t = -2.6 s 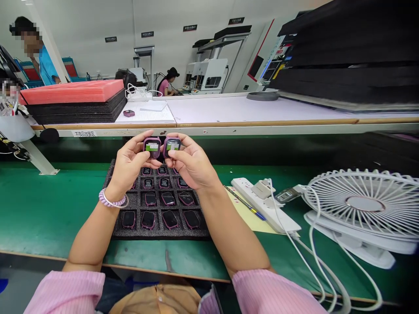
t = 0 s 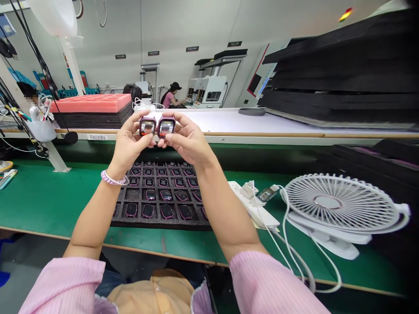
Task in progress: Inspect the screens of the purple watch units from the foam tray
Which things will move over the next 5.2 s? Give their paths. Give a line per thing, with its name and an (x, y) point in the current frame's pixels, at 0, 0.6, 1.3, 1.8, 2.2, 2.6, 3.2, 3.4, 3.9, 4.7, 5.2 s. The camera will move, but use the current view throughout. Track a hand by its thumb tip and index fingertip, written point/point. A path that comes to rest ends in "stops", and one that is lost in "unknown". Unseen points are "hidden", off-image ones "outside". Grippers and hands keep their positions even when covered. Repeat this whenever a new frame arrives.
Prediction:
purple watch unit: (147, 127) (147, 153) (147, 153) (151, 149) (154, 147) stops
purple watch unit: (166, 127) (162, 153) (163, 153) (166, 148) (169, 145) (170, 142) (171, 145) stops
left hand: (161, 135)/(149, 113) (155, 157)/(149, 142) (152, 158)/(148, 142) unknown
right hand: (164, 136)/(162, 116) (161, 156)/(158, 145) (162, 159)/(160, 145) unknown

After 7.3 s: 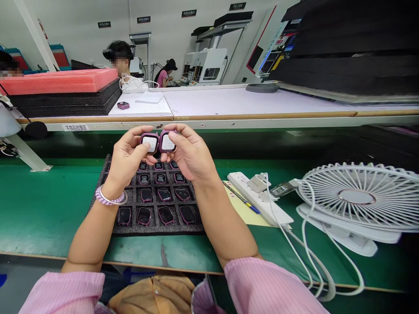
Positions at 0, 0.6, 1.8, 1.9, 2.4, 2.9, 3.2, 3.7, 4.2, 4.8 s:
purple watch unit: (149, 143) (147, 143) (143, 140) (143, 140) (143, 137) (148, 142) (147, 140) (148, 137) (150, 142) (150, 138)
left hand: (156, 144)/(152, 130) (158, 142)/(150, 131) (155, 139)/(147, 129) (155, 141)/(147, 128) (154, 146)/(145, 121) (152, 140)/(150, 128) (152, 140)/(148, 125) (154, 147)/(148, 119) (153, 138)/(152, 129) (154, 149)/(151, 120)
right hand: (166, 132)/(165, 130) (162, 138)/(163, 130) (163, 137)/(159, 129) (161, 139)/(159, 129) (156, 150)/(159, 127) (162, 136)/(163, 131) (159, 142)/(162, 131) (156, 149)/(162, 127) (163, 136)/(165, 132) (158, 148)/(165, 128)

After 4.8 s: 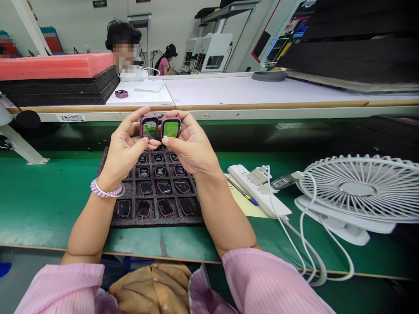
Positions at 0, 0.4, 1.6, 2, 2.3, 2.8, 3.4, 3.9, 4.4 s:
purple watch unit: (149, 127) (149, 129) (106, 188) (105, 189) (104, 189) hidden hidden hidden hidden
purple watch unit: (171, 129) (172, 129) (122, 189) stops
purple watch unit: (145, 187) (145, 187) hidden hidden (131, 192) (143, 148) (135, 133) stops
purple watch unit: (164, 186) (164, 186) (164, 186) (164, 186) (164, 189) (162, 154) (156, 130) stops
left hand: (154, 140)/(151, 109) (151, 135)/(151, 110) (108, 193)/(109, 180) (134, 182)/(133, 181) (150, 188)/(139, 184) (152, 149)/(142, 148) (147, 136)/(142, 124) (146, 137)/(141, 121) (148, 137)/(142, 117)
right hand: (159, 138)/(166, 117) (161, 130)/(167, 118) (121, 195)/(119, 183) (147, 164)/(149, 167) (160, 186)/(166, 183) (154, 153)/(156, 155) (159, 133)/(156, 119) (160, 132)/(153, 119) (162, 138)/(152, 118)

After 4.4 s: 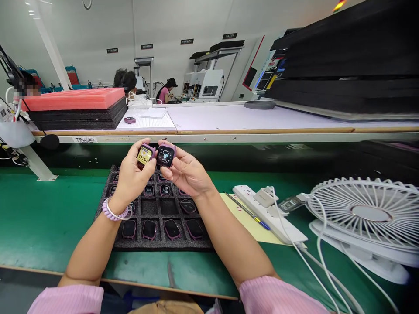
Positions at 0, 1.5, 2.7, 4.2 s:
purple watch unit: (145, 155) (149, 156) (150, 156) (154, 155)

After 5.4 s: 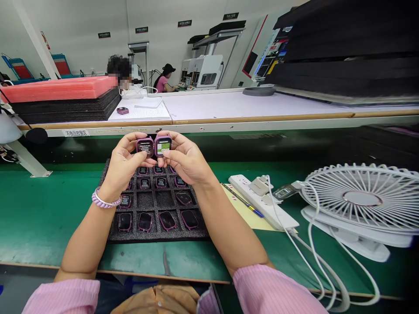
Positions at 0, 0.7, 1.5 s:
right hand: (159, 154)/(157, 136) (161, 143)/(159, 138) (160, 148)/(158, 137)

